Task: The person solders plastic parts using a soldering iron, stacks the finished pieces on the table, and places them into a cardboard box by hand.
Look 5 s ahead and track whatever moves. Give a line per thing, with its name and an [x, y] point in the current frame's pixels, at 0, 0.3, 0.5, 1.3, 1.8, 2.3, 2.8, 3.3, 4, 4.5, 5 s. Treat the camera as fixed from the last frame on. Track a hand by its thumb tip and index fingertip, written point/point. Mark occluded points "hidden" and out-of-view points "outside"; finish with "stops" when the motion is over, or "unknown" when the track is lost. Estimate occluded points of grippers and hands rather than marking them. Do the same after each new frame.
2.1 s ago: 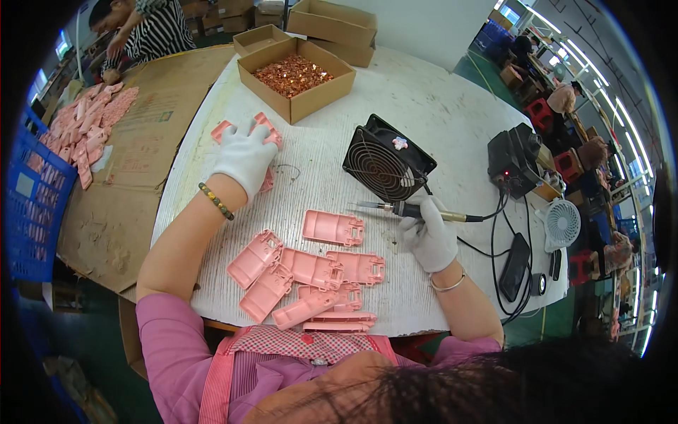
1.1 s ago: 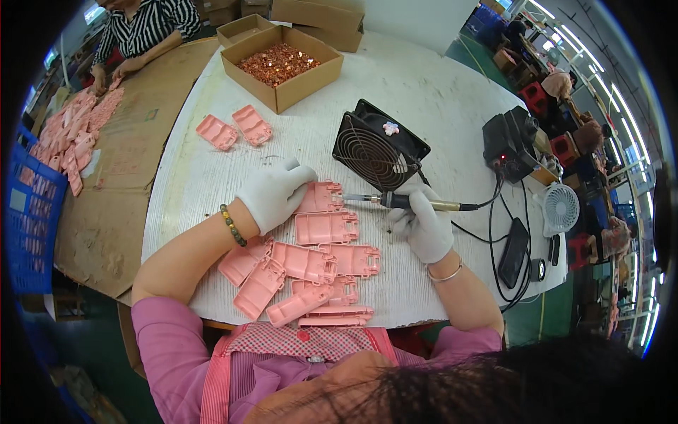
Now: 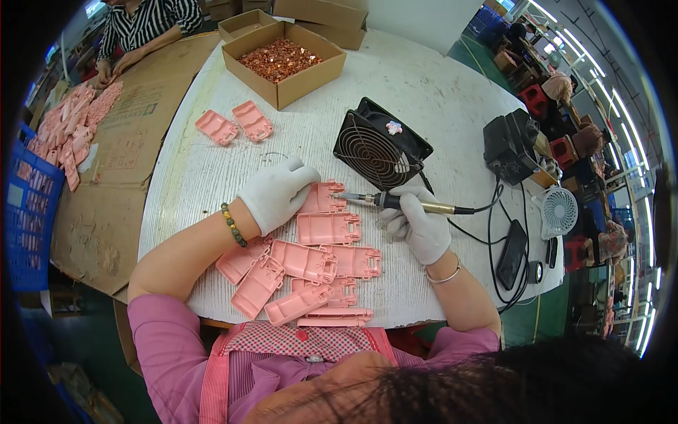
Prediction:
soldering iron: [394, 201] [394, 202] [392, 204] [403, 198] [403, 199] [404, 197] [406, 198] [408, 196] [411, 195] stops
pink plastic shell: [252, 121] [252, 121] [252, 121] [252, 121] [268, 135] [300, 159] [323, 194] [323, 193] [291, 162] [291, 170] [297, 171]
left hand: [306, 189]/[312, 183] [305, 189]/[312, 183] [307, 189]/[313, 182] [303, 183]/[308, 182] [259, 149]/[257, 143] [287, 175]/[290, 162] [310, 214]/[303, 206] [308, 212]/[308, 202] [296, 151]/[303, 152] [298, 157]/[307, 155] [300, 164]/[309, 156]
right hand: [405, 196]/[394, 196] [406, 198]/[394, 197] [404, 198]/[392, 199] [413, 193]/[399, 192] [415, 192]/[399, 192] [417, 191]/[401, 191] [417, 192]/[404, 193] [418, 192]/[404, 191] [423, 189]/[408, 192] stops

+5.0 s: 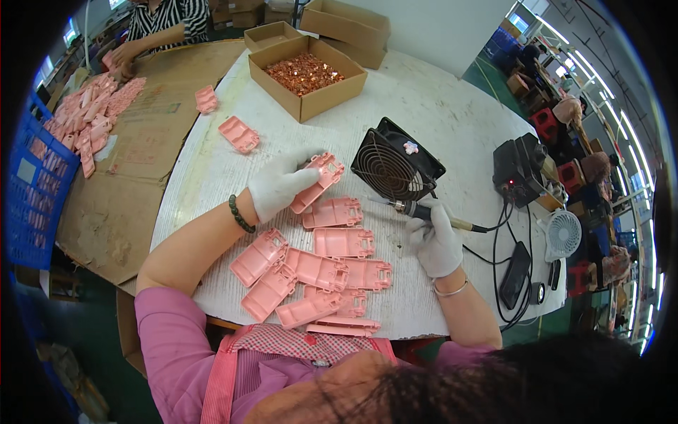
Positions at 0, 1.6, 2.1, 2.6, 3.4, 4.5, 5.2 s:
soldering iron: [424, 212] [408, 219] [401, 223] [406, 219] [416, 207] stops
pink plastic shell: [317, 182] [336, 212] [336, 212] [337, 211] [329, 259] hidden hidden
pile of pink plastic shells: [298, 285] [298, 285] [298, 285] [298, 285] [298, 285] [290, 274] [217, 246]
left hand: [318, 176]/[327, 169] [322, 201]/[326, 197] [320, 201]/[325, 197] [321, 200]/[326, 196] [310, 239]/[326, 228] [298, 312]/[326, 297] [214, 262]/[235, 245]
right hand: [435, 207]/[419, 208] [421, 215]/[407, 213] [413, 221]/[402, 217] [420, 215]/[406, 213] [429, 203]/[414, 201] stops

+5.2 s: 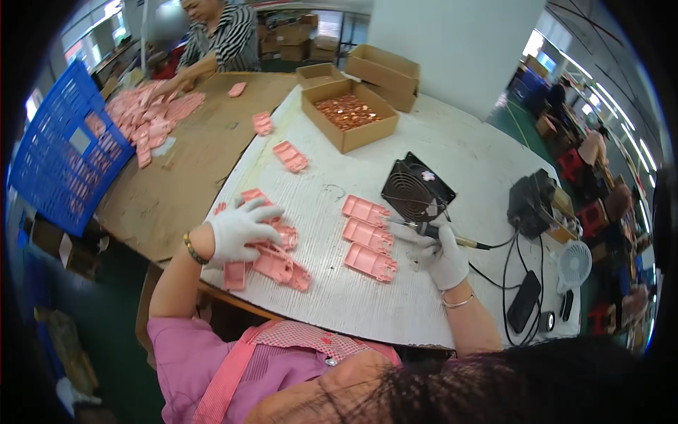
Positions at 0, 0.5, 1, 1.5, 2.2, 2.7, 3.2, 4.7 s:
soldering iron: [432, 231] [438, 230] [440, 227] [447, 225] [449, 226] [450, 221] [446, 227] [456, 219]
pink plastic shell: [366, 211] [366, 211] [366, 211] [366, 211] [366, 211] [366, 211] [366, 211] [182, 299]
pink plastic shell: [368, 236] [368, 236] [368, 236] [368, 236] [368, 236] [368, 236] [368, 236] [182, 300]
pink plastic shell: [371, 263] [371, 263] [371, 263] [371, 263] [371, 263] [371, 263] [371, 263] [185, 302]
pile of pink plastic shells: [260, 244] [241, 230] [240, 227] [234, 231] [171, 258] [185, 332] stops
left hand: [254, 257]/[275, 245] [237, 249]/[246, 212] [275, 234]/[263, 196] [255, 223]/[248, 205] [180, 245]/[175, 234] [151, 287]/[148, 283] [250, 247]/[248, 241] [175, 302]/[172, 300]
right hand: [441, 226]/[429, 225] [440, 230]/[431, 227] [440, 234]/[435, 221] [457, 220]/[441, 219] [459, 221]/[443, 218] [445, 232]/[448, 218] [452, 231]/[444, 223] [455, 234]/[460, 221]

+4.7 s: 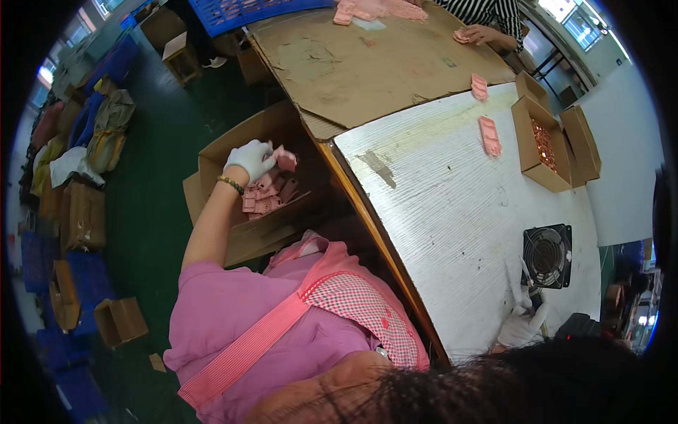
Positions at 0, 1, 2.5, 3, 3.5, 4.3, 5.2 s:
soldering iron: [535, 297] [523, 276] [522, 295] [515, 295] [514, 294] [512, 294] [521, 295]
pink plastic shell: [489, 137] [456, 114] [520, 261] [520, 259] [524, 260] [531, 261] [541, 274]
pink plastic shell: [479, 87] [479, 87] [479, 87] [479, 87] [479, 87] [479, 87] [474, 180]
left hand: [274, 156]/[270, 151] [466, 113]/[473, 100] [494, 236]/[495, 235] [491, 237]/[492, 235] [491, 238]/[493, 235] [491, 237]/[493, 235] [490, 168]/[494, 170]
right hand: [524, 306]/[535, 301] [533, 282]/[523, 275] [531, 297]/[523, 291] [523, 298]/[516, 293] [521, 297]/[515, 293] [520, 297]/[513, 293] [531, 298]/[525, 292]

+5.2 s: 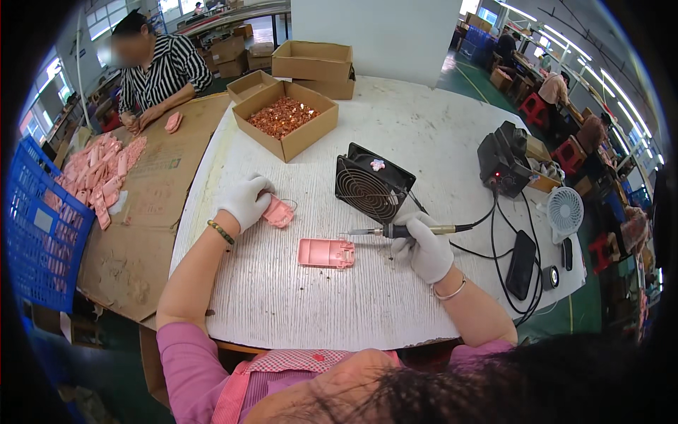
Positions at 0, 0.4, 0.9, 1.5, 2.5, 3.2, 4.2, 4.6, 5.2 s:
pink plastic shell: [325, 253] [325, 253] [325, 253] [325, 253] [325, 253] [348, 281] [268, 185] [258, 179] [264, 192]
pink plastic shell: [275, 211] [314, 226] [328, 240] [329, 239] [307, 222] [322, 267] [259, 178] [249, 173] [254, 184]
left hand: [264, 196]/[270, 191] [299, 214]/[298, 211] [313, 231]/[311, 228] [314, 231]/[311, 227] [290, 215]/[288, 216] [303, 268]/[303, 253] [266, 185]/[268, 176] [259, 184]/[259, 179] [237, 187]/[241, 176]

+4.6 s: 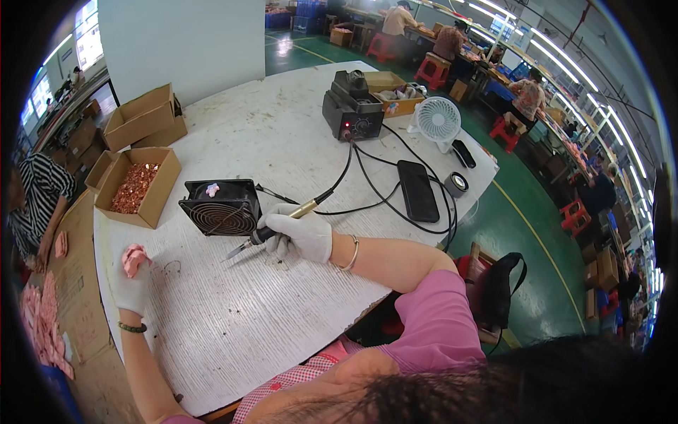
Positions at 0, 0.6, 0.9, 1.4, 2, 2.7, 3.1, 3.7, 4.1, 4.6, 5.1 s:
soldering iron: [268, 232] [266, 232] [266, 232] [262, 232] [278, 223] [280, 209] [280, 211] hidden hidden hidden [277, 220]
pink plastic shell: [133, 262] [143, 269] [142, 286] [152, 293] [128, 392] hidden hidden hidden hidden hidden hidden
pink plastic shell: [132, 257] [141, 264] [140, 282] [150, 288] [125, 388] hidden hidden hidden hidden hidden hidden
pink plastic shell: hidden hidden hidden [166, 248] [166, 248] [166, 248] [166, 248] [180, 257] [200, 263] [207, 260] [201, 269]
pink plastic shell: hidden hidden hidden [116, 266] [116, 266] [116, 266] [119, 258] [127, 267] [125, 283] stops
left hand: [146, 261]/[144, 256] [131, 275]/[128, 263] [130, 277]/[127, 266] [140, 278]/[136, 270] [115, 390]/[109, 385] [135, 298]/[127, 283] [155, 249]/[141, 228] [186, 264]/[170, 245] [205, 270]/[193, 260] [210, 269]/[198, 264] [207, 280]/[195, 274]
right hand: [267, 220]/[263, 228] [265, 220]/[263, 229] [265, 220]/[264, 229] [265, 218]/[259, 229] [277, 211]/[272, 222] [286, 194]/[276, 210] [285, 193]/[276, 208] [288, 196]/[279, 211] [296, 187]/[285, 199] [293, 190]/[282, 202] [281, 207]/[268, 217]

